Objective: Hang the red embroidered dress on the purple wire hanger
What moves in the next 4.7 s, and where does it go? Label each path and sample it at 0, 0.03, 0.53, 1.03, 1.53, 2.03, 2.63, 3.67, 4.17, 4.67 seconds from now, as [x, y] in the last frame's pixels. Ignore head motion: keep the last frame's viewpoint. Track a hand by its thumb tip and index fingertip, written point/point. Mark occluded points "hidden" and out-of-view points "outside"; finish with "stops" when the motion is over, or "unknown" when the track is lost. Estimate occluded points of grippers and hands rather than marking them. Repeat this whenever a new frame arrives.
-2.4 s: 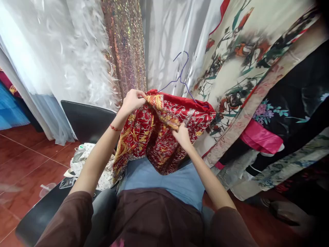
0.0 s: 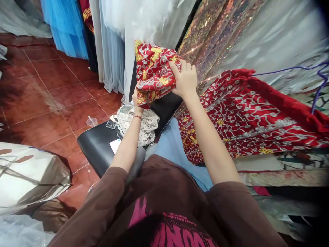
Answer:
red and gold embroidered top: [156, 72] [155, 71] [155, 74] [153, 74] [162, 78] stops
red embroidered skirt: [247, 120] [247, 120] [247, 120] [247, 120] [244, 127] [243, 130] [236, 131] [241, 131] [238, 136] [244, 137]
right hand: [171, 83]/[172, 65] [171, 81]/[172, 65] [172, 82]/[172, 63] [172, 96]/[170, 67] [227, 90]/[229, 92] [221, 114]/[218, 114] [202, 132]/[198, 134] [227, 110]/[228, 114] [219, 119]/[218, 120] [249, 98]/[244, 100]

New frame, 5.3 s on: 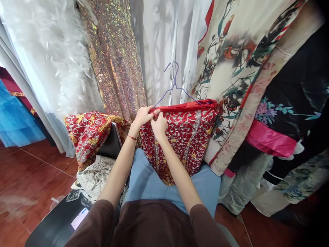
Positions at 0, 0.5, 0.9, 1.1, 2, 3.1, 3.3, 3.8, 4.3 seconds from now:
red embroidered skirt: [177, 141] [177, 140] [178, 140] [178, 141] [174, 143] [177, 145] [176, 147] [168, 154] [165, 165]
left hand: [158, 110]/[156, 111] [156, 106]/[154, 113] [156, 106]/[154, 113] [154, 104]/[153, 111] [147, 111]/[148, 105] unknown
right hand: [152, 115]/[156, 115] [155, 113]/[156, 114] [155, 113]/[154, 116] [155, 118]/[154, 119] [199, 119]/[202, 110] [214, 117]/[217, 118] [215, 125]/[218, 126] [194, 161]/[198, 159] [178, 150]/[185, 156]

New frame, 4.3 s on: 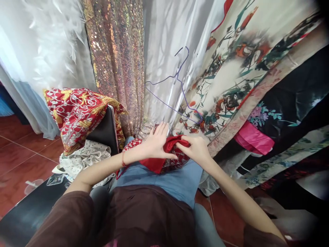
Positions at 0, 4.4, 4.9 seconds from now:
red embroidered skirt: [162, 154] [91, 53] [167, 138]
right hand: [177, 142]/[182, 147] [137, 44]/outside [203, 138]/[192, 129]

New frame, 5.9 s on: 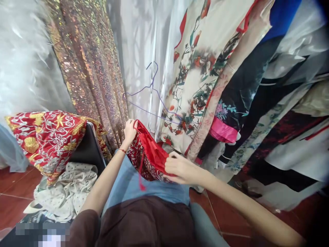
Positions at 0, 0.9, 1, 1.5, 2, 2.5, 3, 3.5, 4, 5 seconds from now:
red embroidered skirt: [152, 156] [163, 145] [164, 145] [162, 141] [157, 142] [157, 141] [155, 136] [153, 132] [154, 137] [158, 138]
left hand: [136, 121]/[137, 124] [149, 117]/[147, 120] [149, 118]/[147, 121] [150, 123]/[151, 125] [140, 120]/[140, 120] [124, 126]/[125, 127] [113, 104]/[113, 104] unknown
right hand: [166, 172]/[172, 173] [191, 125]/[190, 125] [192, 123]/[191, 123] [187, 105]/[185, 105] [168, 109]/[169, 108] [167, 110]/[168, 111] [174, 109]/[172, 107] stops

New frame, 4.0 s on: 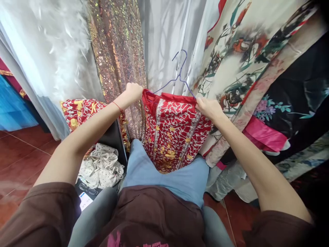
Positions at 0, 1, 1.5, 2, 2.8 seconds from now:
left hand: [143, 92]/[142, 92] [144, 115]/[142, 113] unknown
right hand: [198, 103]/[198, 102] [196, 102]/[197, 102] [202, 101]/[201, 99] [205, 99]/[204, 98] [178, 102]/[175, 96]

